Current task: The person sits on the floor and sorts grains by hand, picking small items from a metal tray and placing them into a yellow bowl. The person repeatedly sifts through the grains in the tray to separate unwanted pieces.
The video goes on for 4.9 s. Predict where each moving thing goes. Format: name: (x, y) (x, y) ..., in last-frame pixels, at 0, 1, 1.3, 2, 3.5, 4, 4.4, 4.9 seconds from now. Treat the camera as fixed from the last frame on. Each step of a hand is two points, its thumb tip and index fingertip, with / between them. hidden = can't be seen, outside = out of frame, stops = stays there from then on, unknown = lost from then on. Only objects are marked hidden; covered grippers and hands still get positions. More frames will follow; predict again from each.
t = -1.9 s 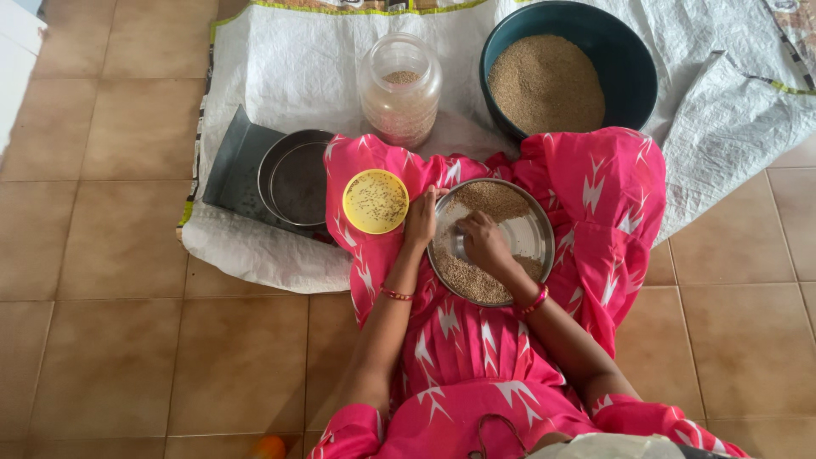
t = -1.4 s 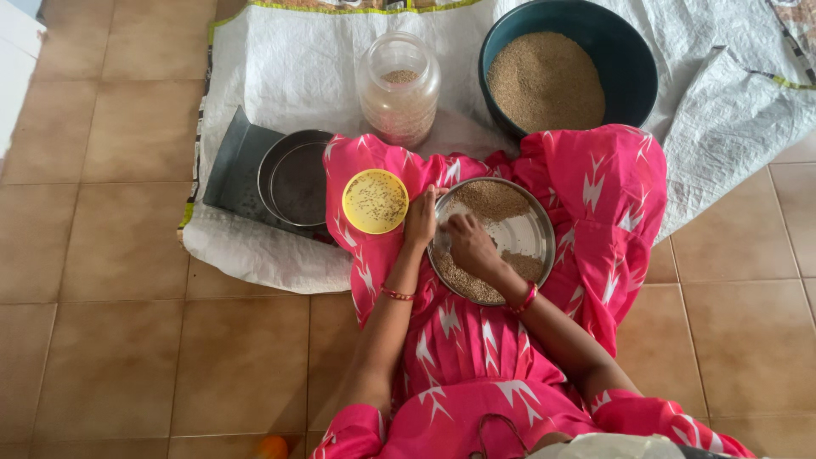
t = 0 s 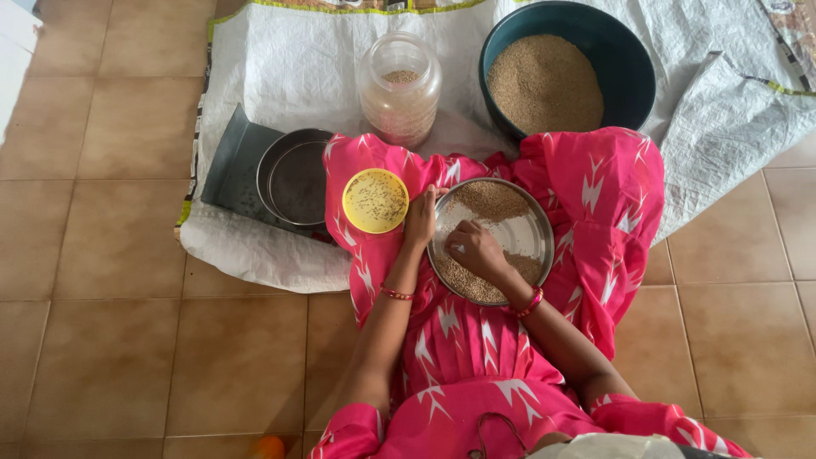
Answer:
right hand: (447, 249)/(450, 244) (452, 241)/(456, 241) (432, 210)/(437, 205) (479, 204)/(480, 198) (467, 208)/(455, 198) (466, 215)/(450, 208) (482, 249)/(460, 253) (470, 219)/(460, 216)

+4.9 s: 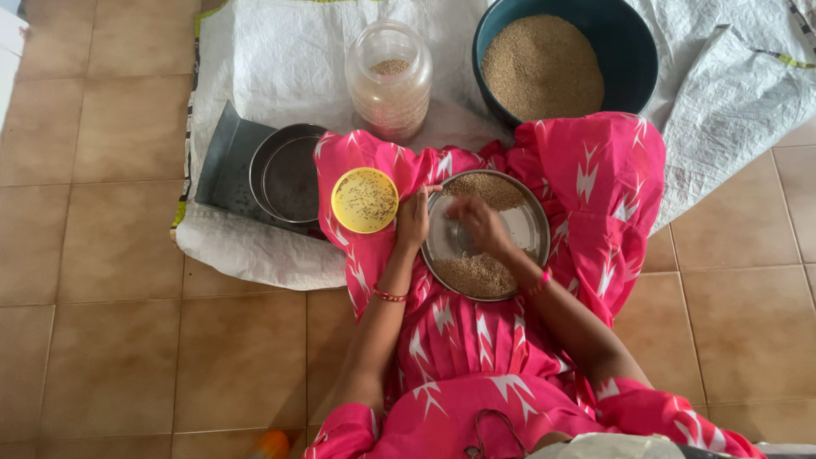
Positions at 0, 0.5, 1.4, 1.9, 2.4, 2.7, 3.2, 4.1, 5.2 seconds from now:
right hand: (462, 216)/(452, 212) (443, 242)/(432, 245) (486, 210)/(474, 212) (468, 230)/(460, 231) (449, 248)/(444, 254) (448, 250)/(442, 254) (436, 253)/(444, 254) (437, 250)/(446, 255) (419, 185)/(418, 185)

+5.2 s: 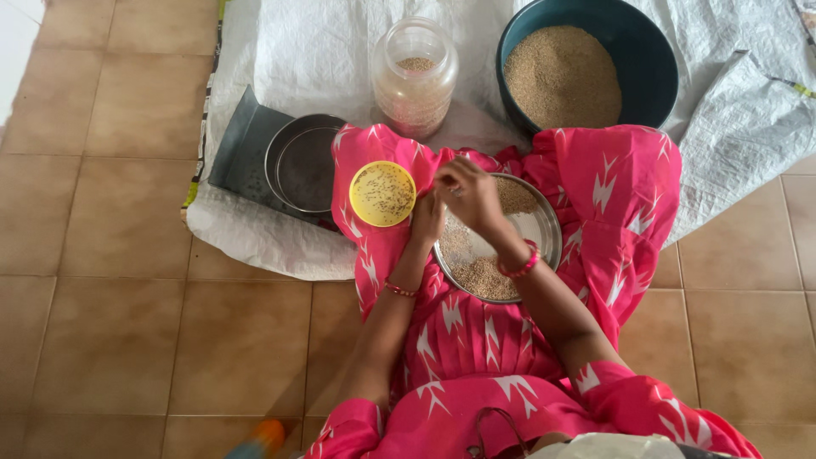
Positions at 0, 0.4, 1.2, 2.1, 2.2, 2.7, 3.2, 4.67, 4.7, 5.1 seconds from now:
right hand: (441, 182)/(440, 181) (470, 232)/(452, 221) (494, 222)/(485, 209) (457, 215)/(463, 217) (457, 214)/(463, 215) (424, 187)/(426, 184) (454, 171)/(452, 174) (481, 226)/(466, 217) (479, 227)/(464, 220) (459, 255)/(453, 259)

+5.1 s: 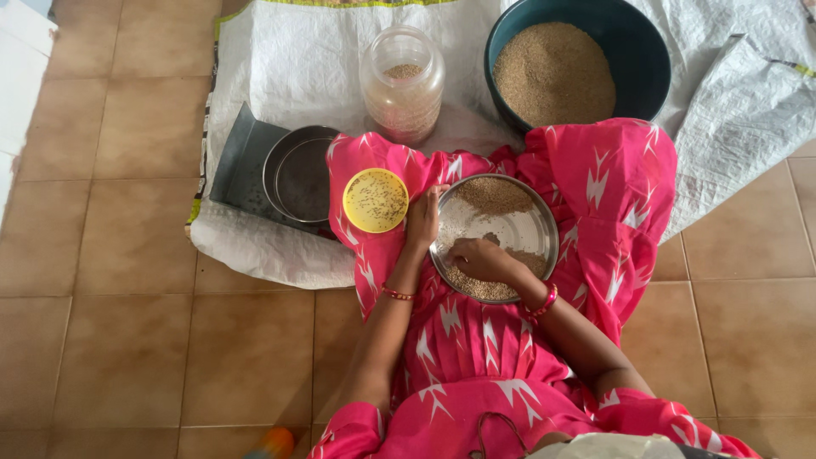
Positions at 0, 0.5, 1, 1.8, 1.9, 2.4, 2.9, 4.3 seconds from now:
right hand: (455, 259)/(449, 263) (483, 216)/(481, 212) (474, 230)/(468, 233) (482, 228)/(478, 229) (483, 228)/(479, 229) (482, 233)/(477, 232) (489, 229)/(487, 223) (439, 182)/(438, 182)

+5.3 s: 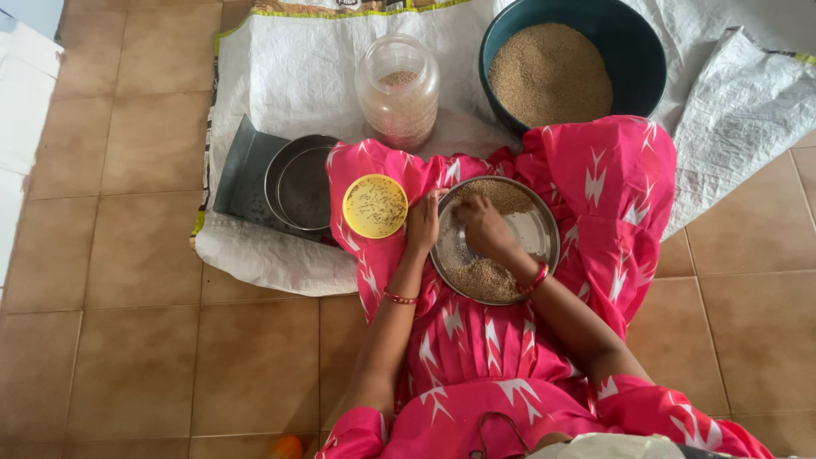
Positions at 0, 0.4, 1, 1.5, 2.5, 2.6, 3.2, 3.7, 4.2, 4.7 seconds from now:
right hand: (474, 226)/(455, 217) (487, 237)/(475, 228) (502, 220)/(494, 217) (486, 225)/(475, 223) (458, 246)/(448, 247) (447, 252)/(440, 255) (463, 221)/(457, 217) (449, 239)/(445, 240) (464, 230)/(462, 233) (466, 232)/(465, 234)

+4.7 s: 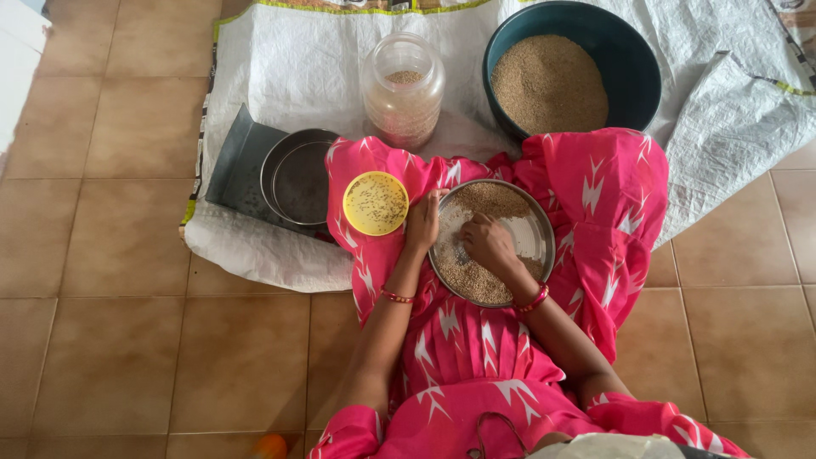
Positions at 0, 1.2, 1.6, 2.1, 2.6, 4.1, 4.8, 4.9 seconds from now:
right hand: (464, 234)/(463, 236) (458, 242)/(460, 234) (462, 239)/(462, 240) (456, 241)/(459, 234) (468, 234)/(469, 233) (404, 209)/(400, 203) (462, 221)/(453, 225) (460, 235)/(450, 240)

